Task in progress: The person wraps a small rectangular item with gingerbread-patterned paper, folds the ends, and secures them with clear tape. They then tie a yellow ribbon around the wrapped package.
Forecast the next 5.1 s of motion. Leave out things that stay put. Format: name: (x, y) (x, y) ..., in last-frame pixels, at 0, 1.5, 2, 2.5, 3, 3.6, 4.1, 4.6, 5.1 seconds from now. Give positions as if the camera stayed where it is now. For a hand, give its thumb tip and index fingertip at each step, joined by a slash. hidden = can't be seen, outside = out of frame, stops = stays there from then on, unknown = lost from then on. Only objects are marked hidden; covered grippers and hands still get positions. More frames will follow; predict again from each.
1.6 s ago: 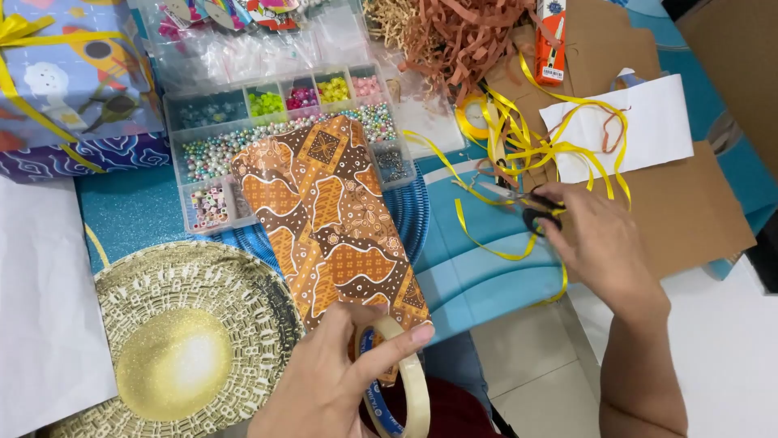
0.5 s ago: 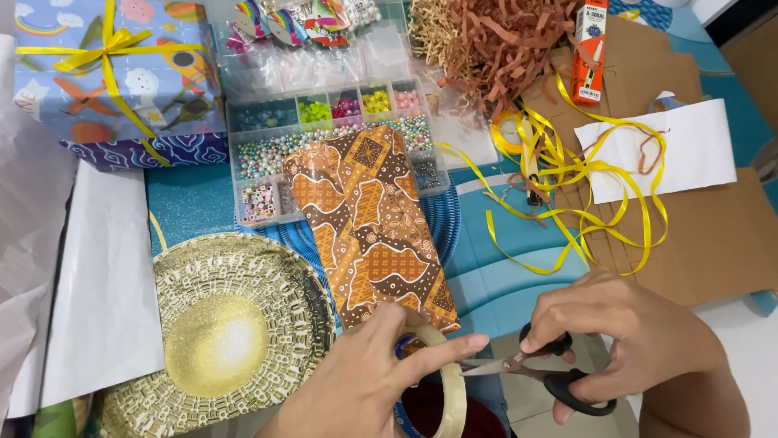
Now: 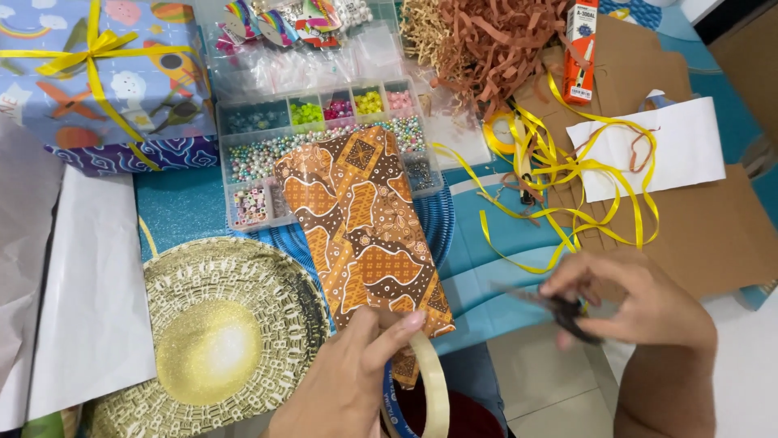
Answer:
black-handled scissors: (557, 307) (494, 240) stops
roll of clear tape with blue core: (413, 389) (557, 251) stops
left hand: (403, 402)/(419, 316) (373, 395)/(417, 357) (354, 378)/(376, 356) (370, 377)/(403, 339) (393, 359)/(404, 336) (388, 349)/(391, 330) stops
right hand: (557, 322)/(551, 295) (435, 368)/(415, 321) (513, 394)/(523, 398) (423, 418)/(420, 428) (443, 383)/(437, 404) (421, 344)/(427, 338) (423, 371)/(426, 359) (415, 364)/(428, 347) (413, 356)/(428, 343)

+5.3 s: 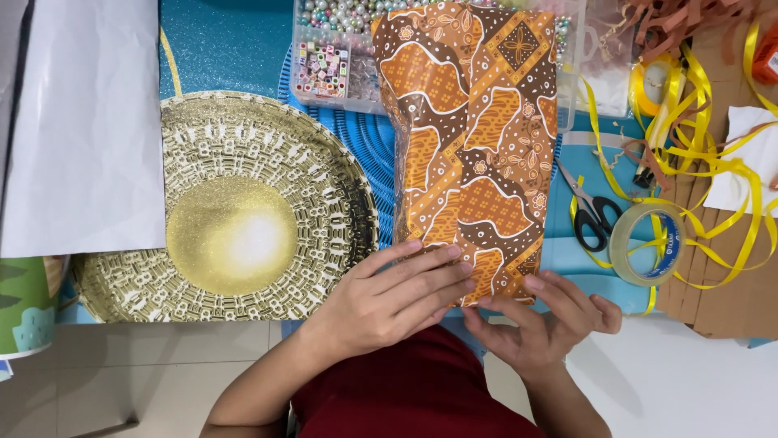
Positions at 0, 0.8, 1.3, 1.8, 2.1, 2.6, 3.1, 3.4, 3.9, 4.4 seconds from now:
package wrapped in orange and brown patterned paper: (469, 157) (469, 158) (470, 159) (472, 173) (451, 221) (415, 246) (399, 229) stops
left hand: (456, 302)/(473, 280) (457, 300)/(474, 277) (455, 296)/(473, 278) (440, 321)/(403, 199) (370, 299)/(373, 187) (382, 341)/(386, 222) (458, 340)/(465, 197) (463, 333)/(419, 164) (442, 304)/(443, 171) (480, 302)/(467, 171)
right hand: (465, 309)/(489, 299) (464, 302)/(523, 240) (489, 296)/(522, 234) (528, 264)/(550, 188) (484, 368)/(493, 279) (505, 296)/(568, 217) (519, 273)/(546, 233) (507, 320)/(503, 253) (485, 295)/(533, 199) (525, 278)/(579, 242)

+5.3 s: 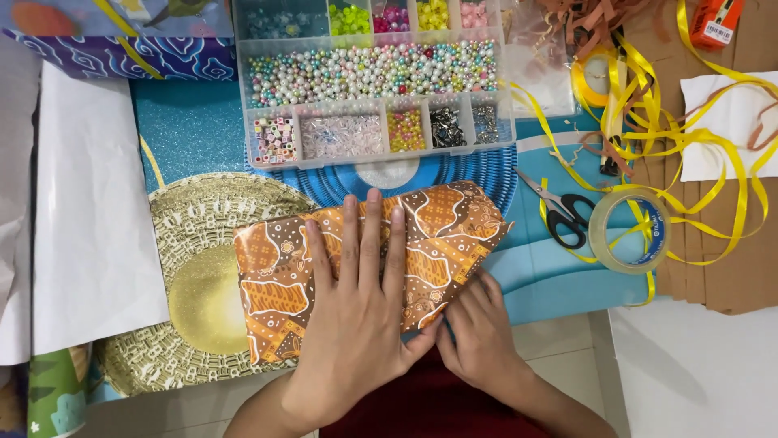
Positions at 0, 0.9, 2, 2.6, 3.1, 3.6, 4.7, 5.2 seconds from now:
left hand: (448, 317)/(402, 211) (447, 306)/(407, 209) (447, 297)/(425, 241) (439, 299)/(453, 256) (437, 298)/(451, 256) (439, 312)/(434, 262) (434, 286)/(430, 274) (436, 296)/(428, 290)
right hand: (438, 317)/(434, 300) (407, 377)/(402, 301) (428, 330)/(453, 253) (469, 250)/(491, 216) (467, 266)/(486, 221) (440, 316)/(445, 307) (427, 320)/(427, 284) (403, 338)/(413, 257)

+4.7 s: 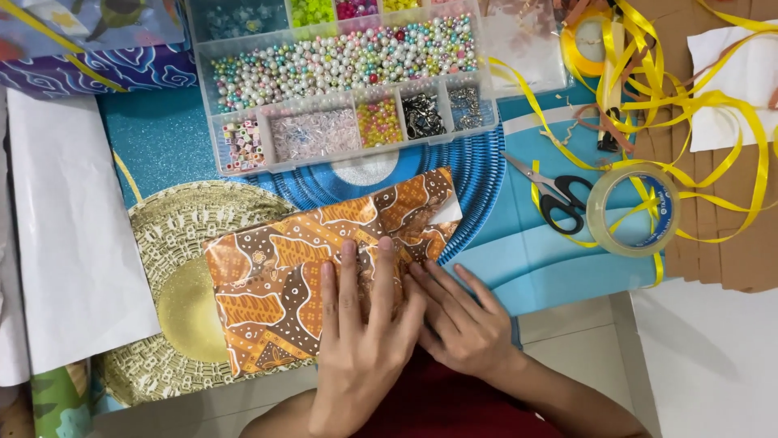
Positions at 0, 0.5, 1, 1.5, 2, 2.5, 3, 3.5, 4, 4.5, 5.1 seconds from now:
package wrapped in orange and brown patterned paper: (331, 274) (327, 274) (327, 277) (327, 276) (330, 276) (328, 278) (329, 278) (324, 282) stops
left hand: (410, 290)/(408, 276) (413, 299)/(407, 292) (416, 303)/(411, 271) (415, 289)/(367, 204) (411, 283)/(369, 205) (452, 331)/(396, 273) (453, 302)/(393, 283) (442, 298)/(400, 280) (440, 297)/(400, 277) (438, 296)/(397, 279) (436, 294)/(397, 283)
right hand: (410, 323)/(410, 283) (392, 339)/(395, 256) (385, 373)/(388, 278) (376, 403)/(382, 276) (460, 427)/(416, 271) (392, 386)/(389, 272) (439, 232)/(451, 179) (394, 210)/(397, 180) (384, 209)/(378, 194) (390, 210)/(383, 192) (403, 225)/(391, 185)

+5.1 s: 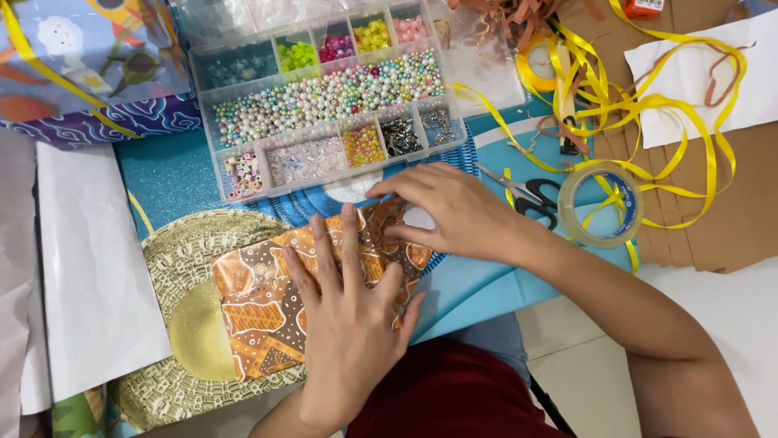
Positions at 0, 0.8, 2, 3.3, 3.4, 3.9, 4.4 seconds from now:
package wrapped in orange and brown patterned paper: (316, 292) (312, 293) (320, 289) (322, 292) (323, 292) (307, 289) (286, 288)
left hand: (422, 290)/(386, 283) (416, 287)/(385, 283) (422, 289)/(387, 232) (409, 290)/(398, 254) (411, 292)/(394, 267) (376, 328)/(375, 297) (363, 271)/(344, 224)
right hand: (389, 231)/(374, 196) (395, 222)/(401, 213) (413, 254)/(402, 252) (416, 282)/(415, 294) (414, 282)/(415, 294) (437, 289)/(419, 277) (384, 342)/(378, 307)

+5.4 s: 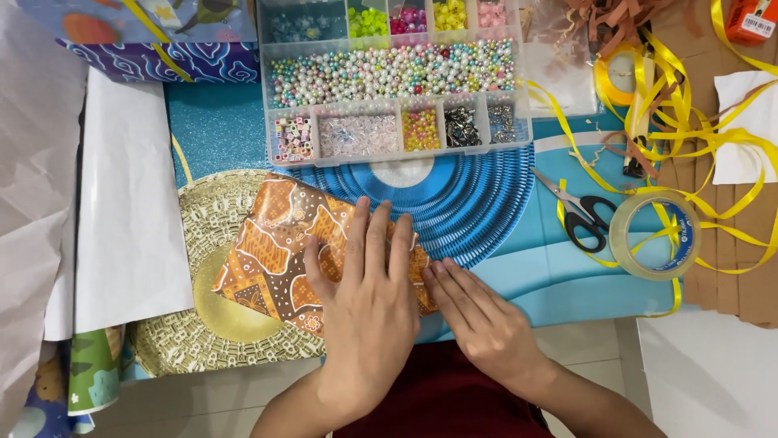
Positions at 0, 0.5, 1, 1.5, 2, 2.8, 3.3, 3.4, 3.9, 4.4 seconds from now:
package wrapped in orange and brown patterned paper: (320, 260) (319, 261) (318, 263) (309, 257) (303, 258) (306, 252) (306, 251) (307, 252) (306, 251) (314, 254)
left hand: (399, 269)/(404, 221) (402, 263)/(404, 222) (394, 266)/(403, 216) (396, 284)/(427, 235) (353, 287)/(353, 238) (344, 292)/(353, 239) (345, 293)/(354, 239) (345, 291)/(354, 241) (346, 297)/(355, 242) (381, 357)/(390, 317)
right hand: (447, 294)/(429, 276) (414, 304)/(413, 254) (396, 341)/(407, 274) (407, 375)/(402, 303) (414, 320)/(402, 281) (421, 331)/(395, 292) (421, 344)/(400, 317) (422, 343)/(400, 316) (407, 333)/(412, 328) (407, 336)/(411, 316)

